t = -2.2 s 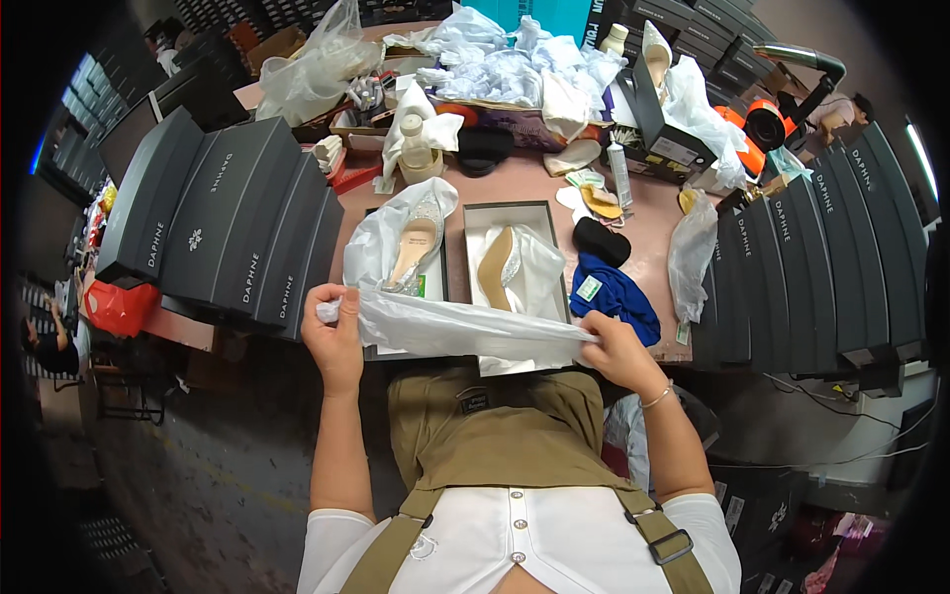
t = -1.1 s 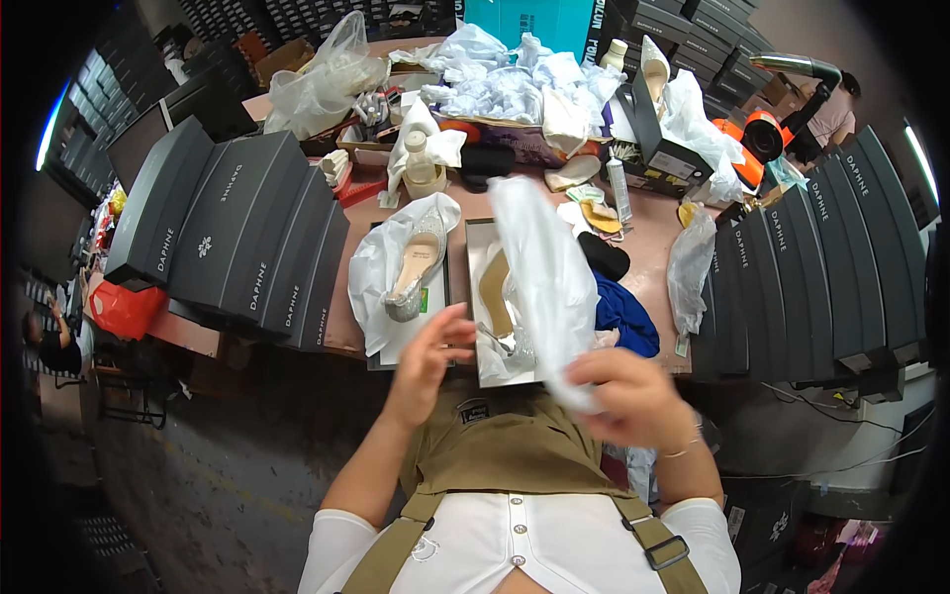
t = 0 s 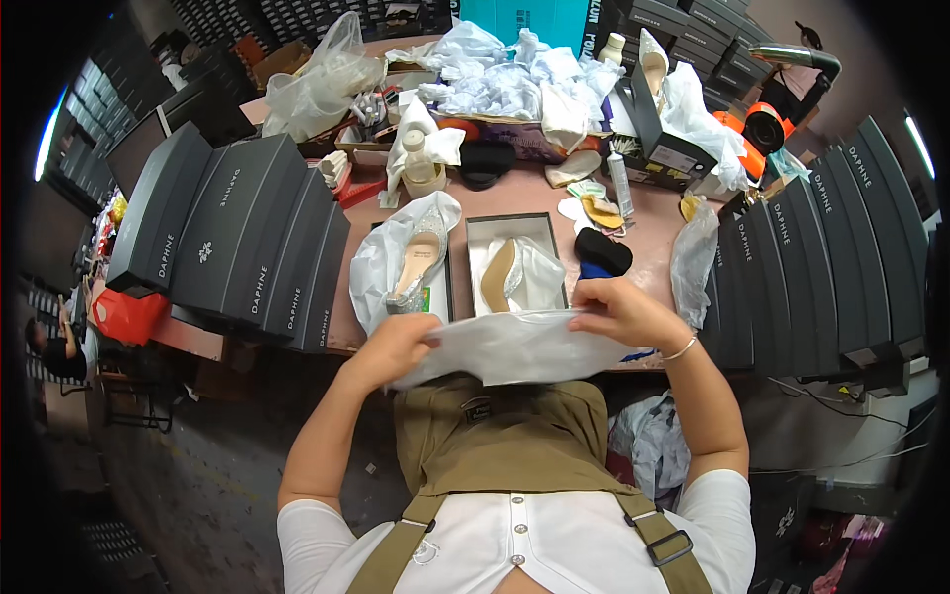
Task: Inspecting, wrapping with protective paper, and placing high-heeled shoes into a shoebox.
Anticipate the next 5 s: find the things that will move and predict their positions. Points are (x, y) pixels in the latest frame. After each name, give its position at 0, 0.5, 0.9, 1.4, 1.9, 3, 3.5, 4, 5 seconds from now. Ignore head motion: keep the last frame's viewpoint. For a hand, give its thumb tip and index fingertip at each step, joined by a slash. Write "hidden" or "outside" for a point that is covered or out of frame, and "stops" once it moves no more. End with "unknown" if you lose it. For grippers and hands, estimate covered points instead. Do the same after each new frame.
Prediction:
white tissue paper sheet: (512, 347) (498, 324) (496, 326) (504, 337) (469, 340) (504, 283) (504, 272) (512, 313) (488, 326)
left hand: (438, 346)/(438, 335) (378, 298)/(382, 302) (359, 264)/(375, 271) (383, 288)/(391, 282) (386, 303)/(387, 299) (474, 322)/(434, 292) (465, 273)/(478, 256) (445, 309)/(447, 305) (422, 274)/(421, 271)
right hand: (575, 327)/(584, 311) (614, 315)/(623, 311) (630, 338)/(637, 334) (627, 341)/(634, 325) (503, 328)/(516, 324) (529, 306)/(533, 298) (503, 328)/(490, 293) (551, 267)/(557, 265) (515, 297)/(522, 289)

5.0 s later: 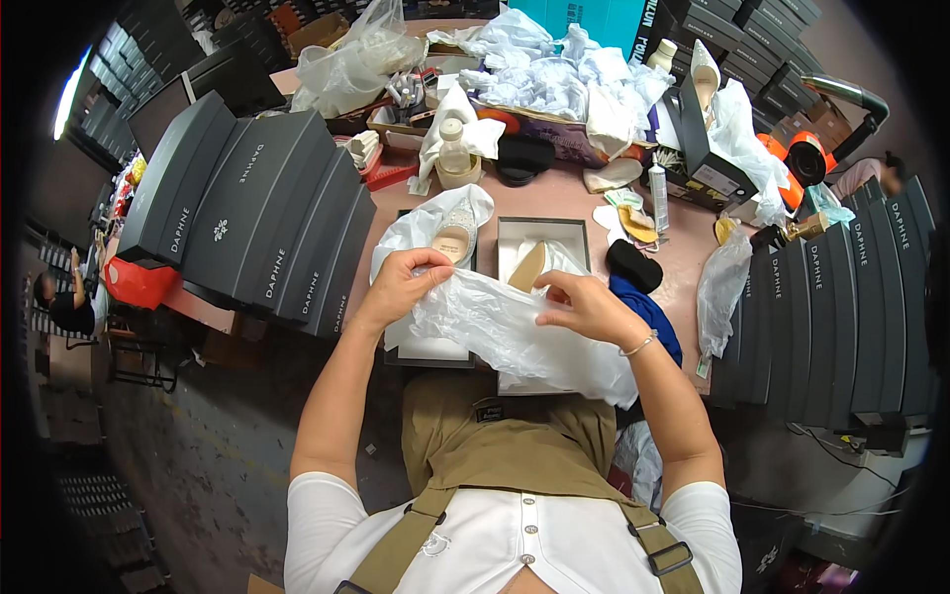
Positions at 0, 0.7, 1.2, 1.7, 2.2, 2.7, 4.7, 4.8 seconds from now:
white tissue paper sheet: (512, 334) (521, 325) (563, 288) (510, 239) (509, 363) (476, 398) (533, 356) (526, 350)
silver glitter high-heeled shoe: (454, 238) (454, 238) (443, 261) (448, 366) (507, 472) (513, 465) (469, 415) (467, 413)
left hand: (449, 273)/(449, 269) (432, 244)/(431, 239) (440, 282)/(434, 281) (441, 370)/(457, 325) (497, 398)/(522, 380) (505, 424)/(513, 392) (477, 373)/(476, 332) (473, 365)/(465, 323)
right hand: (543, 308)/(550, 300) (557, 311)/(558, 305) (593, 303)/(593, 294) (569, 290)/(557, 260) (542, 431)/(527, 389) (579, 434)/(565, 405) (553, 342)/(560, 340) (543, 317)/(549, 319)

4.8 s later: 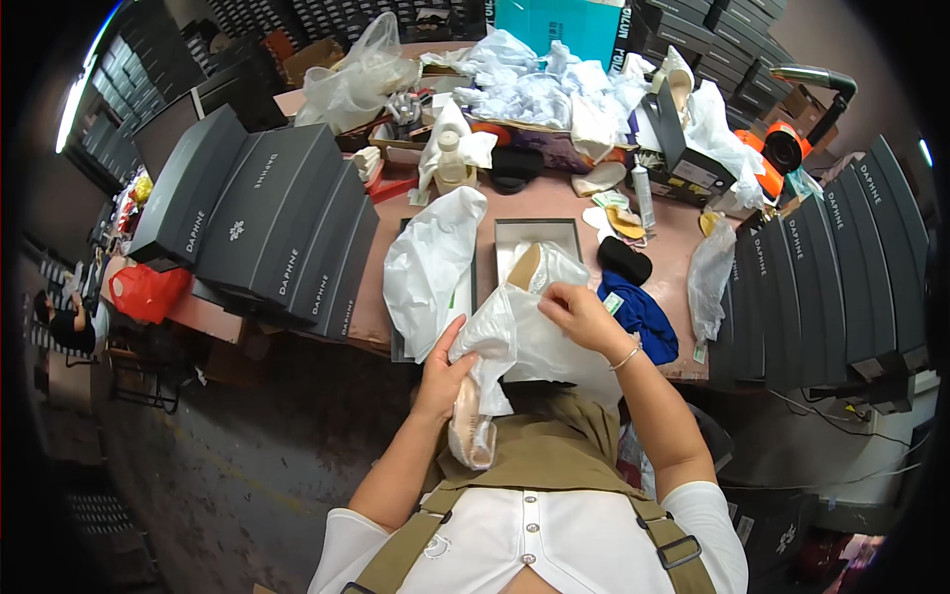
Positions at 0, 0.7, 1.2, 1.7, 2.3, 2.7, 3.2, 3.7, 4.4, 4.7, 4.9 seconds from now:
white tissue paper sheet: (527, 339) (502, 370) (490, 364) (487, 360) (487, 364) (482, 333) (492, 330) (509, 328) (491, 314) (490, 326) (463, 311)
silver glitter high-heeled shoe: (475, 389) (501, 400) (495, 401) (500, 401) (501, 407) (501, 393) (508, 392) (491, 388) (494, 380) (498, 385) (476, 384)
left hand: (478, 356)/(468, 318) (485, 367)/(466, 334) (484, 369)/(465, 325) (488, 368)/(468, 320) (480, 376)/(466, 328) (488, 364)/(468, 317) (492, 358)/(471, 318) (511, 347)/(509, 314) (478, 346)/(476, 297) (482, 358)/(468, 312) (459, 332)/(447, 296)
right hand: (541, 305)/(546, 308) (481, 331)/(485, 326) (517, 415)/(502, 363) (503, 408)/(486, 384) (509, 415)/(492, 396) (500, 354)/(496, 315) (527, 361)/(517, 316) (527, 367)/(542, 311) (507, 342)/(510, 292) (510, 349)/(504, 303) (494, 358)/(497, 305)

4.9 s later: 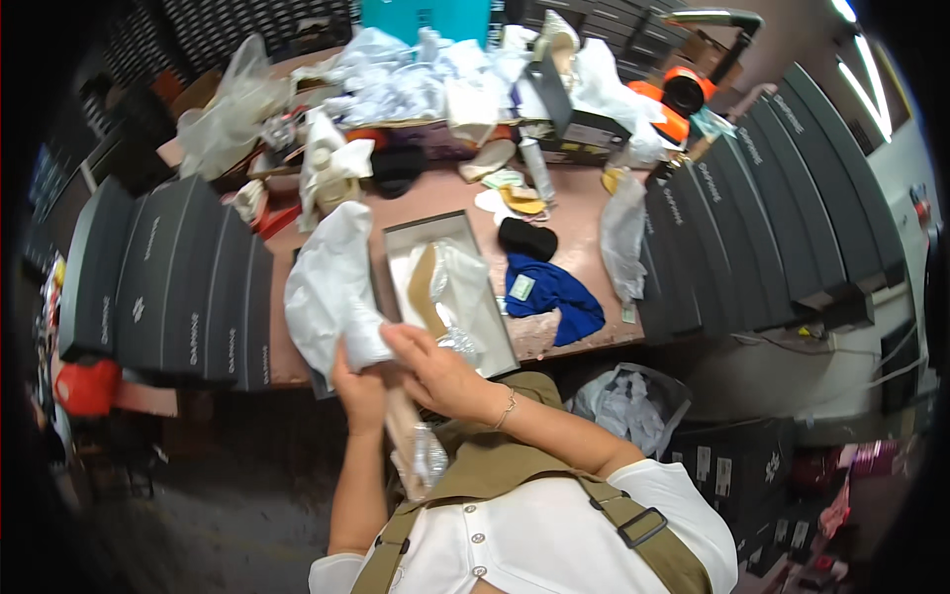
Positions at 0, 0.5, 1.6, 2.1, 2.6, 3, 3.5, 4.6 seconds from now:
white tissue paper sheet: (365, 336) (349, 250) stops
silver glitter high-heeled shoe: (396, 408) (350, 274) (355, 293) stops
white tissue paper sheet: (623, 238) (625, 229) (429, 343) (443, 347) (444, 360) (447, 369) (425, 372) (418, 341)
left hand: (370, 356)/(349, 321) (388, 307)/(378, 277) (356, 353)/(326, 312) (342, 345)/(335, 336) (324, 363)/(327, 357) (332, 366)/(334, 364) (326, 361)/(331, 342) (359, 368)/(334, 306)
right hand: (408, 377)/(395, 324) (619, 262)/(631, 242) (519, 335)/(513, 317) (545, 305)/(552, 303) (571, 323)/(567, 322) (571, 326)/(559, 295) (483, 367)/(485, 352) (465, 353)/(466, 349)

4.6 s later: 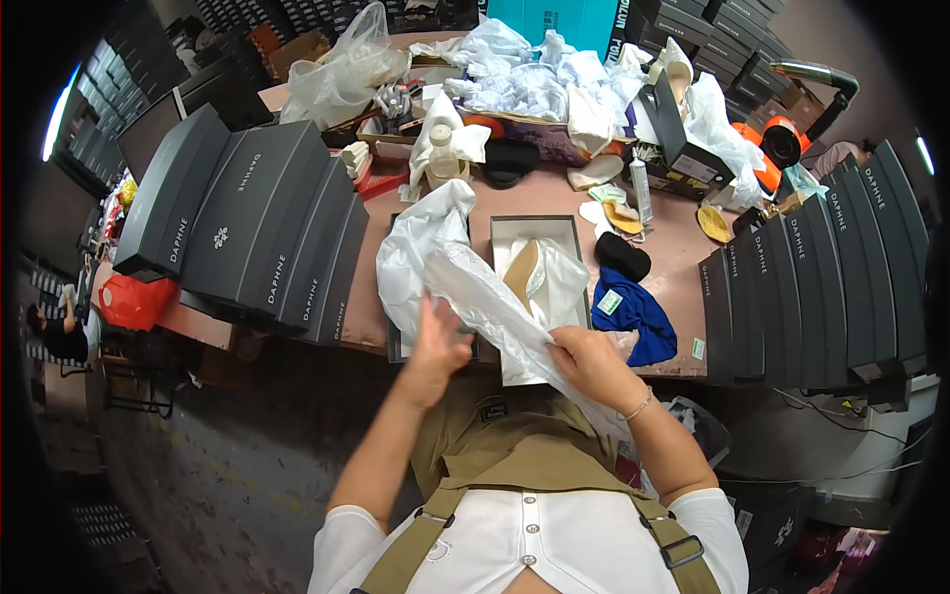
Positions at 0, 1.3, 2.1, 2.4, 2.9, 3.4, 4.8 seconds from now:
white tissue paper sheet: (512, 330) (509, 351) (567, 323) (534, 320) (543, 347) (484, 369) (459, 379)
silver glitter high-heeled shoe: (524, 273) (510, 265) (372, 363) (510, 477) (524, 473) (523, 464) (522, 444)
left hand: (455, 342)/(432, 278) (421, 281)/(421, 277) (378, 350)/(399, 342) (493, 410)/(539, 422) (492, 375)/(535, 367) (480, 387)/(482, 357) (486, 379)/(483, 361)
right hand: (553, 351)/(555, 347) (533, 324)/(537, 318) (611, 312)/(610, 297) (555, 360)/(542, 345) (559, 412)/(545, 396) (566, 406)/(556, 392) (560, 392)/(558, 378)

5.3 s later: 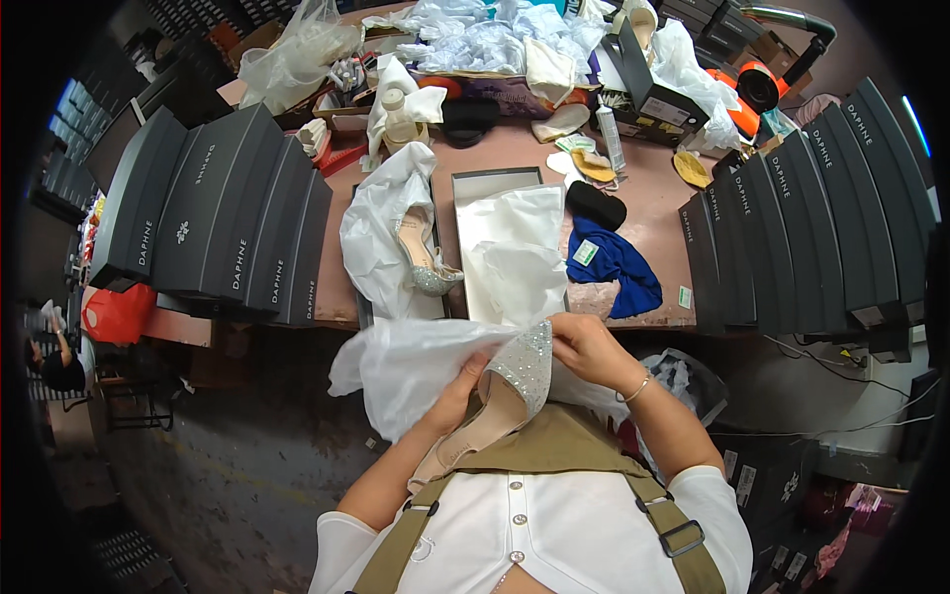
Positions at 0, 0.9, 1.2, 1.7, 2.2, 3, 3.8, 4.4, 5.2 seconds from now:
white tissue paper sheet: (438, 368) (512, 364) (513, 352) (533, 344) (507, 325) (462, 305) (448, 327) (451, 313) (480, 286)
silver glitter high-heeled shoe: (494, 404) (484, 403) (468, 409) (466, 410) (443, 389) (482, 376) (476, 384) (482, 373) (496, 363)
left hand: (474, 350)/(490, 341) (493, 368)/(495, 326) (485, 362)/(484, 322) (485, 363)/(488, 326) (455, 343)/(456, 302) (417, 327)/(436, 295) (449, 340)/(425, 293) (465, 347)/(424, 293) (481, 317)/(465, 276)
right hand: (543, 345)/(540, 334) (548, 320)/(540, 301) (529, 391)/(520, 382) (510, 396)/(501, 376) (531, 309)/(535, 286) (447, 358)/(444, 349) (479, 377)/(469, 361) (483, 339)/(465, 289) (503, 318)/(499, 280)

